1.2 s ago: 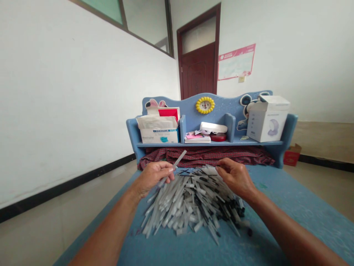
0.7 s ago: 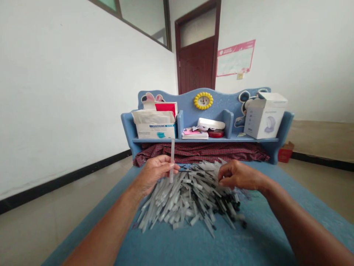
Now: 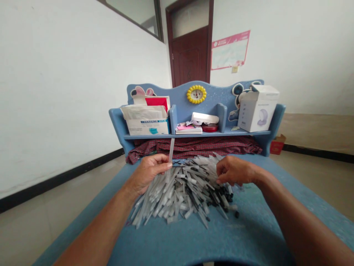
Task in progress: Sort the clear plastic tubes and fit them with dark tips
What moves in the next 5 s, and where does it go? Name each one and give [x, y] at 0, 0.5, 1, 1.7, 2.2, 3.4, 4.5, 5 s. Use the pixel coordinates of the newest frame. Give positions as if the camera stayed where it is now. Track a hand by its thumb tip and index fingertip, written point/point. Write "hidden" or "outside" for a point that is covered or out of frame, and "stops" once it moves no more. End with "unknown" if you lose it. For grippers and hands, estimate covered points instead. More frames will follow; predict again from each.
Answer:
clear plastic tube: [170, 157] [175, 161] [171, 151] [156, 159] hidden hidden hidden hidden
left hand: [173, 167]/[173, 165] [183, 170]/[183, 168] [171, 143]/[176, 149] [162, 159]/[157, 167] [166, 172]/[161, 177] [146, 174]/[150, 172] [178, 186]/[184, 186] [183, 186]/[184, 188]
right hand: [220, 182]/[223, 183] [187, 183]/[189, 189] [173, 172]/[181, 186] [210, 175]/[218, 185] [219, 193]/[221, 191] [205, 171]/[209, 179] [204, 173]/[216, 187] [203, 174]/[214, 186]

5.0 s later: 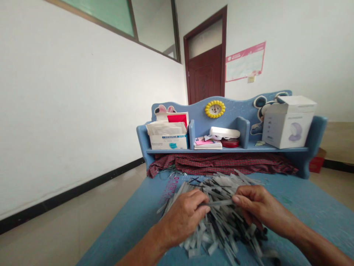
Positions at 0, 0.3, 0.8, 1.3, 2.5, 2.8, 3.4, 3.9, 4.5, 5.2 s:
clear plastic tube: [218, 203] [218, 200] [218, 198] [219, 200] [218, 199] [220, 202] [196, 185] [192, 179] [186, 176] [204, 182]
thin dark pen refill: hidden hidden hidden hidden hidden hidden [234, 179] [226, 184] hidden hidden
left hand: [209, 209]/[209, 211] [208, 205]/[208, 210] [208, 202]/[208, 208] [208, 205]/[208, 209] [208, 204]/[205, 216] [210, 205]/[207, 218] [190, 190]/[189, 194] [189, 184]/[188, 186] [189, 178]/[188, 178] [207, 183]/[206, 179]
right hand: [231, 198]/[245, 214] [232, 200]/[236, 200] [230, 196]/[234, 197] [230, 196]/[237, 204] [237, 201]/[236, 197] [235, 196]/[235, 193] [248, 173]/[251, 171] [240, 184]/[235, 183] [257, 213]/[258, 217] [226, 212]/[231, 220]

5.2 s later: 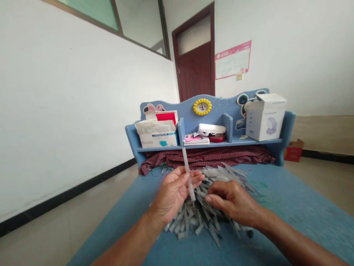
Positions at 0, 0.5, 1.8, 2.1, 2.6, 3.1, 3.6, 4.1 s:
clear plastic tube: [189, 174] [202, 174] [182, 178] hidden hidden hidden hidden hidden
left hand: [191, 176]/[191, 172] [207, 167]/[207, 165] [184, 181]/[182, 187] [186, 181]/[183, 182] [187, 181]/[183, 183] [187, 176]/[182, 182] [193, 174]/[188, 180] [197, 177]/[194, 178]
right hand: [207, 198]/[213, 204] [205, 193]/[209, 208] [244, 204]/[249, 211] [245, 208]/[245, 205] [248, 209]/[248, 211] [250, 215]/[248, 214] [249, 215]/[246, 215] [249, 183]/[250, 181]

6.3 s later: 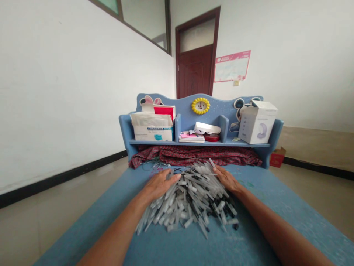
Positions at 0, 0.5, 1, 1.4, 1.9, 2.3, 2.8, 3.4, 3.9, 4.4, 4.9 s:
clear plastic tube: hidden hidden hidden hidden hidden hidden hidden hidden hidden [219, 159] [207, 174]
left hand: [179, 175]/[173, 171] [180, 179]/[173, 171] [181, 176]/[173, 169] [226, 233]/[224, 205] outside/[254, 243] [232, 234]/[240, 233] [237, 239]/[240, 234] [240, 239]/[243, 233] [234, 229]/[240, 222] [219, 204]/[228, 195] [204, 181]/[204, 178]
right hand: [214, 168]/[209, 164] [209, 171]/[204, 167] [208, 170]/[204, 166] [209, 166]/[208, 161] [215, 164]/[211, 164] [217, 162]/[216, 172] [222, 169]/[220, 172] [223, 173]/[220, 175] [226, 170]/[222, 172] [226, 163]/[222, 163] [214, 175]/[210, 173]

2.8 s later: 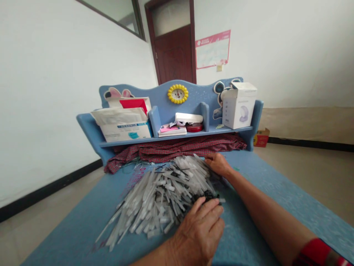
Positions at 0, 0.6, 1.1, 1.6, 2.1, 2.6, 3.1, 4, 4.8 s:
clear plastic tube: hidden hidden hidden [201, 152] [184, 173] [166, 160] [164, 163] [167, 170] [171, 165]
pile of clear tubes and dark tips: [165, 194] [161, 205] stops
left hand: [221, 234]/[224, 227] [221, 236]/[225, 227] [214, 228]/[220, 218] [197, 204]/[205, 193] [180, 180]/[182, 176] [168, 166]/[170, 178] [163, 170]/[168, 170] [166, 175]/[173, 172] [172, 172]/[178, 175]
right hand: [206, 161]/[205, 164] [208, 165]/[206, 167] [211, 161]/[208, 163] [207, 155]/[205, 155] [189, 173]/[186, 171] [196, 172]/[197, 174] [204, 153]/[208, 158] [211, 150]/[214, 154] [192, 162]/[189, 150]

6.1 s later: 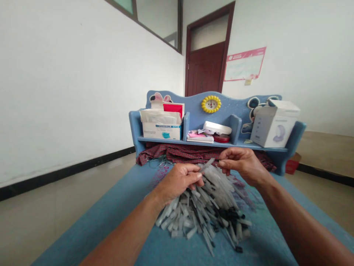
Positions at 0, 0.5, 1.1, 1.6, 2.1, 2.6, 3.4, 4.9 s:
clear plastic tube: [202, 169] [207, 172] [208, 174] [207, 174] [208, 175] [209, 174] [209, 176] [214, 174]
left hand: [203, 176]/[206, 181] [207, 180]/[208, 188] [208, 182]/[207, 190] [207, 182]/[206, 191] [206, 183]/[203, 194] [205, 182]/[202, 193] [206, 183]/[204, 193] [212, 184]/[214, 181]
right hand: [219, 164]/[222, 164] [221, 165]/[221, 164] [220, 167]/[221, 169] [221, 171]/[219, 169] [220, 161]/[225, 178] [219, 162]/[221, 172] [218, 170]/[220, 172] [219, 176]/[216, 175]

